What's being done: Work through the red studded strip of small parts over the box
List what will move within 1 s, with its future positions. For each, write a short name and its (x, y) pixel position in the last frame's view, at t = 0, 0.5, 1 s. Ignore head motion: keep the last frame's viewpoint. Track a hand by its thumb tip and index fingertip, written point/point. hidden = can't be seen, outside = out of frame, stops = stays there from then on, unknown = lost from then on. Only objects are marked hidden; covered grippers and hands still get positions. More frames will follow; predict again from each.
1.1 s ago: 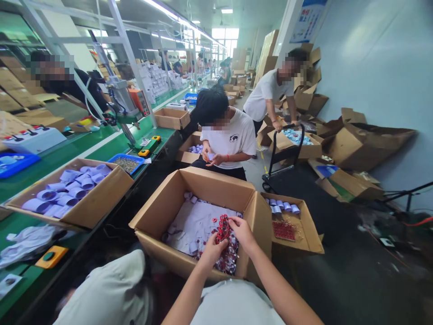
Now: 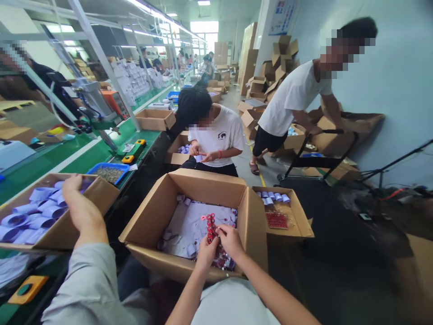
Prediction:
left hand: (220, 237)/(217, 239) (218, 233)/(214, 231) (217, 236)/(213, 231)

